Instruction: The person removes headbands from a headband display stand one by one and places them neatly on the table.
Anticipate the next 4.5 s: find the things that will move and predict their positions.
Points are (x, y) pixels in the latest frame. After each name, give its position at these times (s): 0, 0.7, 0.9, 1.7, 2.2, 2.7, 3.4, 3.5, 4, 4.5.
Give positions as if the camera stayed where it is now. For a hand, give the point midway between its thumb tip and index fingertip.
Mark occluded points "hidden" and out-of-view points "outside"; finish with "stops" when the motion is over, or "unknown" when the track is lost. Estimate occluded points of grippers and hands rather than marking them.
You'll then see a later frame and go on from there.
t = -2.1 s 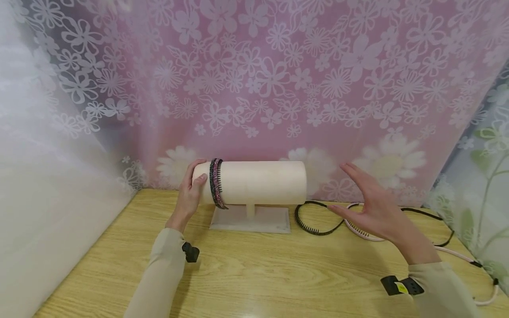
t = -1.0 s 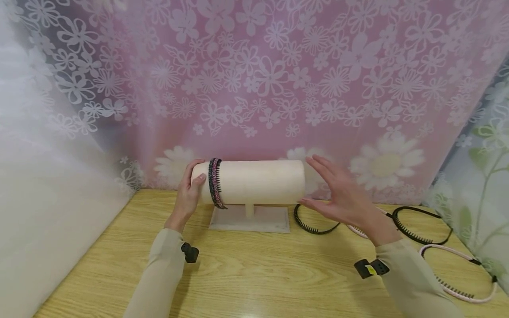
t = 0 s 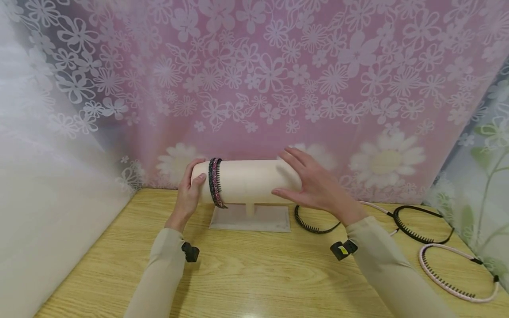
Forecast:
black toothed headband with pink decoration: (218, 182) (218, 182) (218, 182) (218, 182) (218, 182) (219, 178) (224, 179) stops
right hand: (282, 172) (259, 165) (254, 164) (232, 162) (225, 164) (223, 167) (227, 170) (228, 170) (229, 172) (232, 173)

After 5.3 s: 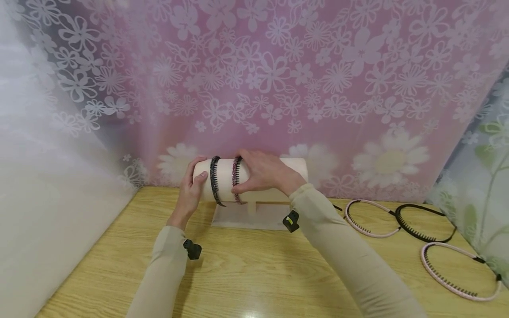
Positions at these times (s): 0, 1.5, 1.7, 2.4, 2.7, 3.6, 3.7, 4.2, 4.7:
black toothed headband with pink decoration: (236, 179) (249, 179) (250, 179) (259, 179) (262, 180) (266, 180) (265, 179) (270, 179) (275, 179)
right hand: (240, 175) (252, 174) (253, 174) (261, 175) (264, 175) (266, 174) (266, 174) (270, 176) (275, 175)

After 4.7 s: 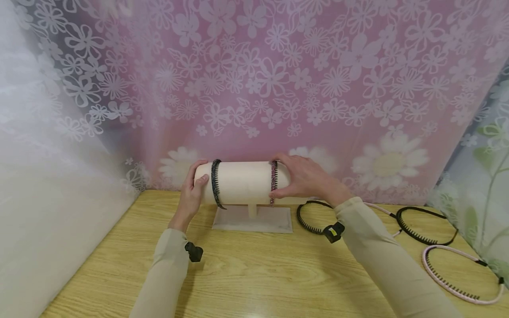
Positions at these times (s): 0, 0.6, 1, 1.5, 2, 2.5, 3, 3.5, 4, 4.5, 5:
black toothed headband with pink decoration: (274, 181) (280, 181) (283, 181) (287, 181) (291, 182) (296, 182) (298, 182) (301, 182) (305, 179) stops
right hand: (275, 178) (279, 178) (283, 177) (287, 178) (291, 178) (296, 178) (297, 178) (301, 177) (307, 181) (311, 184) (312, 186)

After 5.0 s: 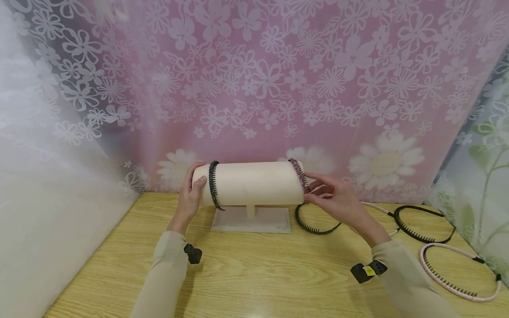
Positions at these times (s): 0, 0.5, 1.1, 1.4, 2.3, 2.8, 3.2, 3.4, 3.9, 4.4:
black toothed headband with pink decoration: (302, 178) (306, 177) (312, 176) (317, 179) (335, 195) (343, 208) (348, 219) (350, 225) (356, 241) (363, 253)
right hand: (308, 186) (312, 185) (321, 186) (325, 189) (341, 207) (346, 222) (348, 233) (349, 238) (356, 255) (359, 268)

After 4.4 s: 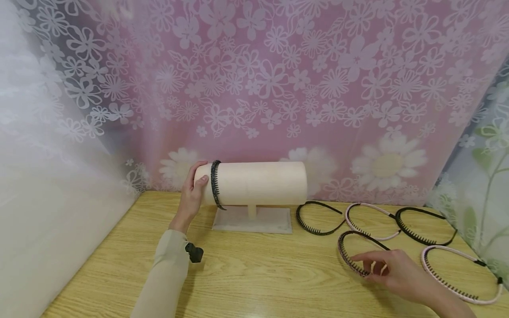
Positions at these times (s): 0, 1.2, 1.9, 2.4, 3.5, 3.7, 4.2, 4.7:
black toothed headband with pink decoration: (365, 254) (384, 265) stops
right hand: (361, 269) (382, 282) (387, 284) (387, 278) (360, 222) (354, 215) (341, 202) (320, 192)

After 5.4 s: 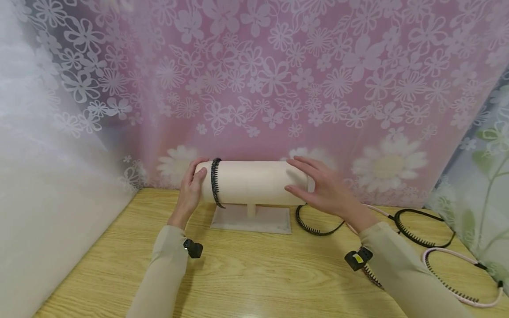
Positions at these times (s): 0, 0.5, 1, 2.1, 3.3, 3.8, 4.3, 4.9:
right hand: (292, 176) (281, 169) (270, 166) (236, 165) (220, 172) (222, 172) stops

